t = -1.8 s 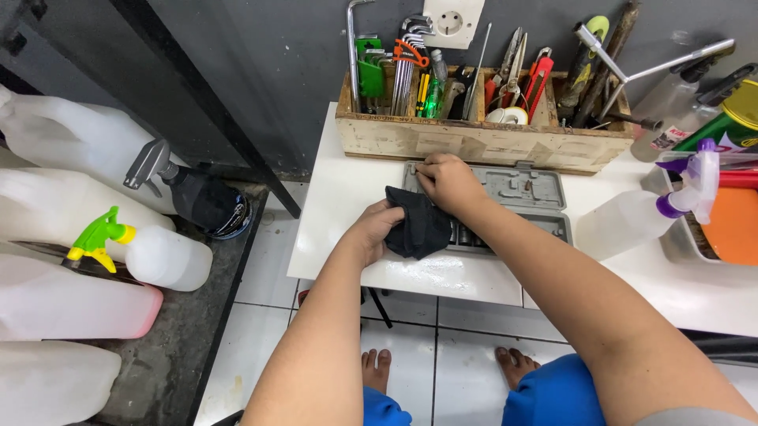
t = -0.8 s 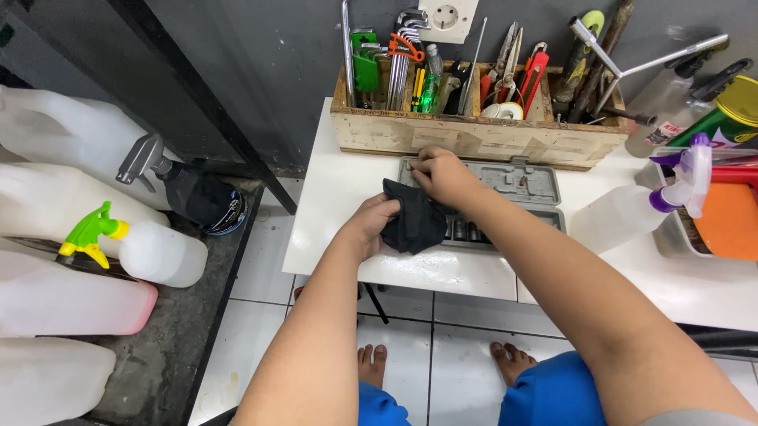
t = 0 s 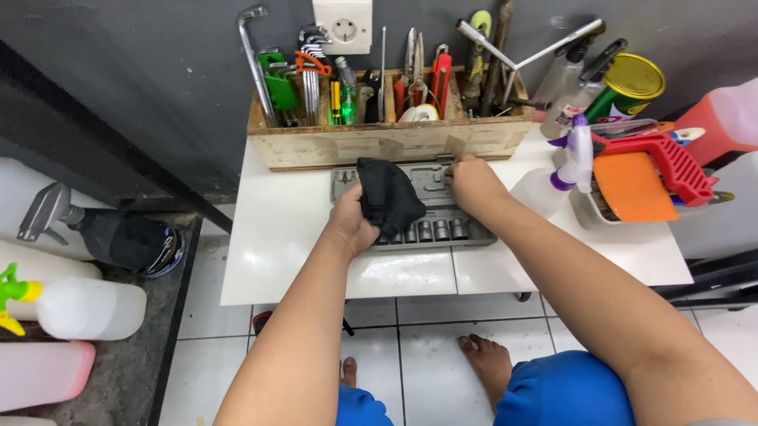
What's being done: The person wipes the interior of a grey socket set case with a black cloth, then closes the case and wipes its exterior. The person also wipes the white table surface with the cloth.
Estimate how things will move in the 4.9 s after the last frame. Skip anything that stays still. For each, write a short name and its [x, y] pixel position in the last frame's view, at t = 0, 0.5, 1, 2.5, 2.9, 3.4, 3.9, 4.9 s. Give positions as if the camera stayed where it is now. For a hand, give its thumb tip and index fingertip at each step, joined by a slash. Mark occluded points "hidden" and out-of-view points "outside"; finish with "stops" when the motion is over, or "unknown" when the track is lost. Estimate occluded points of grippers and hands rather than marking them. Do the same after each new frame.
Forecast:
black cloth: [390, 195] [405, 198] [394, 229] [345, 251] stops
left hand: [387, 188]/[392, 172] [400, 185]/[397, 166] [398, 207]/[394, 194] [351, 229]/[351, 232] stops
right hand: [450, 179]/[450, 177] [424, 173]/[424, 167] [403, 203]/[397, 193] [346, 183]/[349, 174] [353, 181]/[354, 172] stops

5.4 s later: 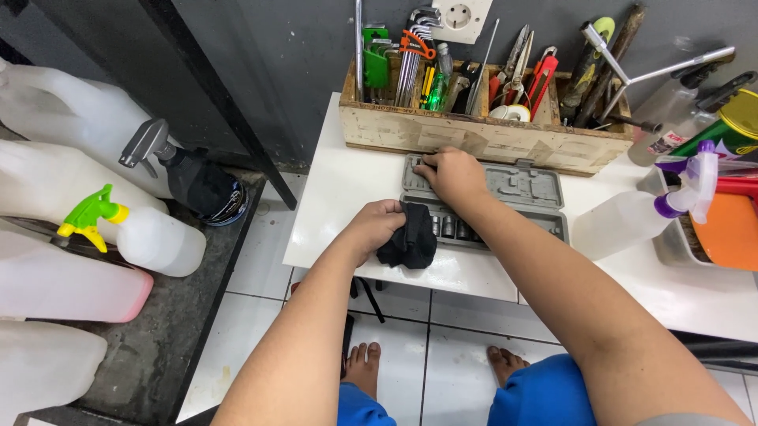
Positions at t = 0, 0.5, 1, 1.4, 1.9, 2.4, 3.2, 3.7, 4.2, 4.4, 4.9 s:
black cloth: [410, 238] [410, 236] [447, 231] [573, 266] [575, 291] [570, 290] [579, 295] [585, 224] [571, 241] [559, 266] [553, 268]
grey socket set case: [484, 205] [484, 205] [484, 205] [481, 206] [481, 206] [480, 201] [482, 207] [489, 215] [491, 233] stops
left hand: [421, 217]/[416, 218] [415, 208]/[415, 211] [448, 192]/[444, 197] [409, 193]/[399, 171] [414, 189]/[399, 166] [415, 195]/[398, 167] [415, 193]/[404, 163] [426, 186]/[417, 161] [448, 231]/[442, 211] [448, 262]/[446, 217] [439, 255]/[446, 210]
right hand: [420, 166]/[425, 159] [420, 169]/[427, 162] [442, 221]/[447, 208] [545, 258]/[554, 234] [553, 267]/[568, 250] [549, 263]/[573, 246] [576, 253]/[579, 257] [638, 183]/[597, 188] [577, 193]/[571, 182] [532, 257]/[540, 209] [533, 266]/[533, 217]

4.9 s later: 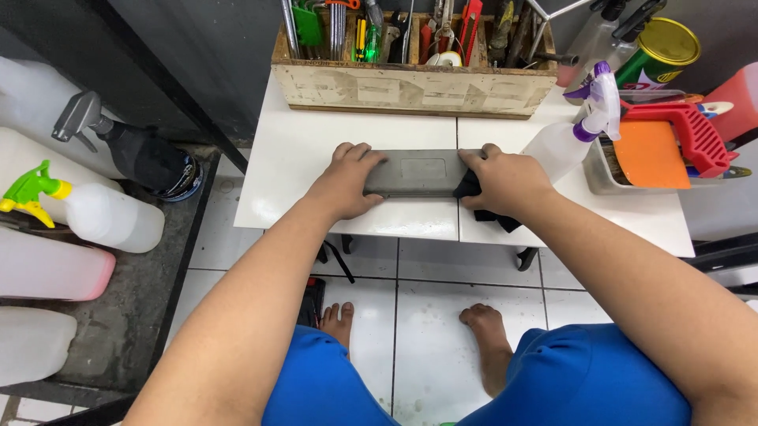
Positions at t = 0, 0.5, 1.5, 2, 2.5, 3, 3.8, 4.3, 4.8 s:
black cloth: [486, 204] [484, 204] [477, 169] [509, 167] [400, 144] [305, 154] [347, 147] [353, 120] [361, 119]
clear spray bottle with purple nozzle: [568, 138] [568, 138] [568, 138] [576, 141] [517, 165] [496, 170] [518, 173] [567, 182] [571, 192]
left hand: [378, 201]/[383, 158] [382, 200]/[385, 157] [493, 162]/[479, 144] [534, 168]/[520, 151] [400, 117]/[391, 114] [302, 120]/[291, 130] [347, 119]/[333, 122] [352, 98]/[341, 102] [358, 99]/[348, 103]
right hand: [467, 203]/[466, 158] [466, 202]/[466, 156] [568, 182]/[600, 179] [567, 116]/[588, 80] [479, 168]/[475, 154] [455, 177]/[457, 169] [470, 175]/[467, 165] [519, 173]/[513, 162] [515, 187]/[513, 179]

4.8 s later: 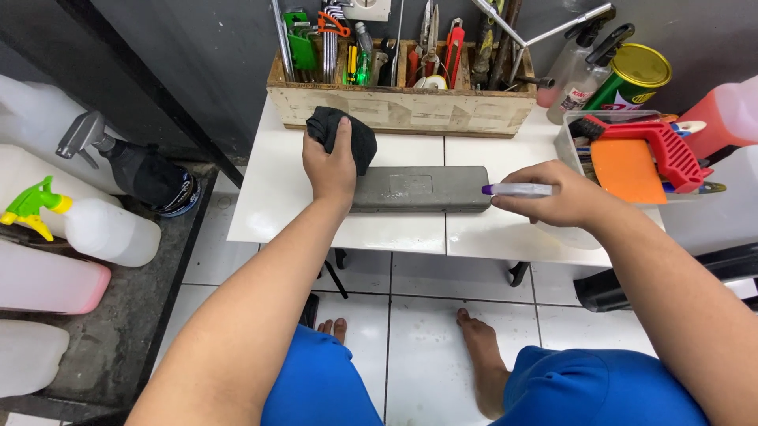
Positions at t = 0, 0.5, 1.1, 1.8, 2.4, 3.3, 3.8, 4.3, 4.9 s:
black cloth: [347, 138] [367, 147] [435, 184] [393, 184] [378, 164] [451, 151] [447, 154] [383, 176] [385, 161]
grey socket set case: [413, 189] [413, 189] [413, 189] [406, 186] [407, 180] [399, 181] [403, 182] [408, 181] [409, 182]
clear spray bottle with purple nozzle: [547, 207] [539, 181] [554, 156] stops
left hand: [344, 120]/[335, 123] [371, 123]/[361, 126] [440, 172]/[426, 162] [350, 218]/[334, 164] [353, 218]/[337, 168] stops
right hand: [492, 202]/[492, 195] [525, 134]/[528, 127] [536, 135]/[602, 92] [389, 201]/[402, 161] [386, 182]/[381, 157] [441, 170]/[449, 149] [456, 172]/[455, 146] [400, 200]/[381, 181] [383, 188]/[367, 164]

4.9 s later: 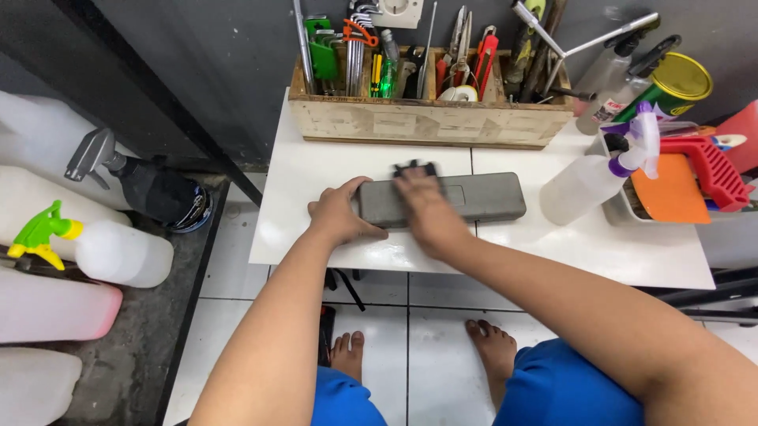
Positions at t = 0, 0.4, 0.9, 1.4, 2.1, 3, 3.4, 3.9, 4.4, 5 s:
black cloth: [416, 178] [422, 182] [454, 182] [421, 199] [461, 181] [473, 145] [481, 154] [462, 179] [419, 181] [399, 187]
left hand: [385, 238]/[367, 184] [380, 237]/[367, 182] [384, 238]/[367, 182] [382, 238]/[370, 183] [384, 237]/[369, 201] [386, 191]/[372, 189] [379, 182]/[367, 189] [387, 240]/[365, 191] [384, 236]/[368, 187] [388, 232]/[372, 191]
right hand: [415, 205]/[396, 181] [454, 224]/[423, 203] [442, 206]/[419, 182] [454, 225]/[422, 225] [468, 223]/[453, 194] [483, 147]/[489, 117] [503, 122]/[496, 123] [413, 203]/[402, 192] [395, 218]/[384, 193] [376, 211]/[367, 195]

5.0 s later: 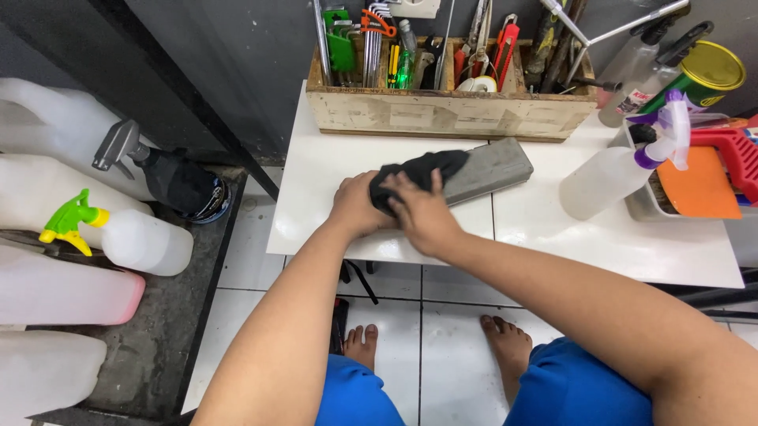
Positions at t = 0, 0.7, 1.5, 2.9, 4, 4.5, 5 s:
black cloth: [415, 179] [441, 190] [467, 201] [480, 167] [485, 141] [422, 187] [484, 141]
left hand: [404, 224]/[387, 183] [433, 161]/[426, 165] [462, 191]/[440, 195] [394, 230]/[376, 179] stops
right hand: [391, 202]/[383, 187] [478, 157]/[481, 134] [490, 154]/[487, 145] [475, 158]/[460, 127] [471, 163]/[455, 151] [413, 185]/[400, 175] [477, 155]/[461, 137]

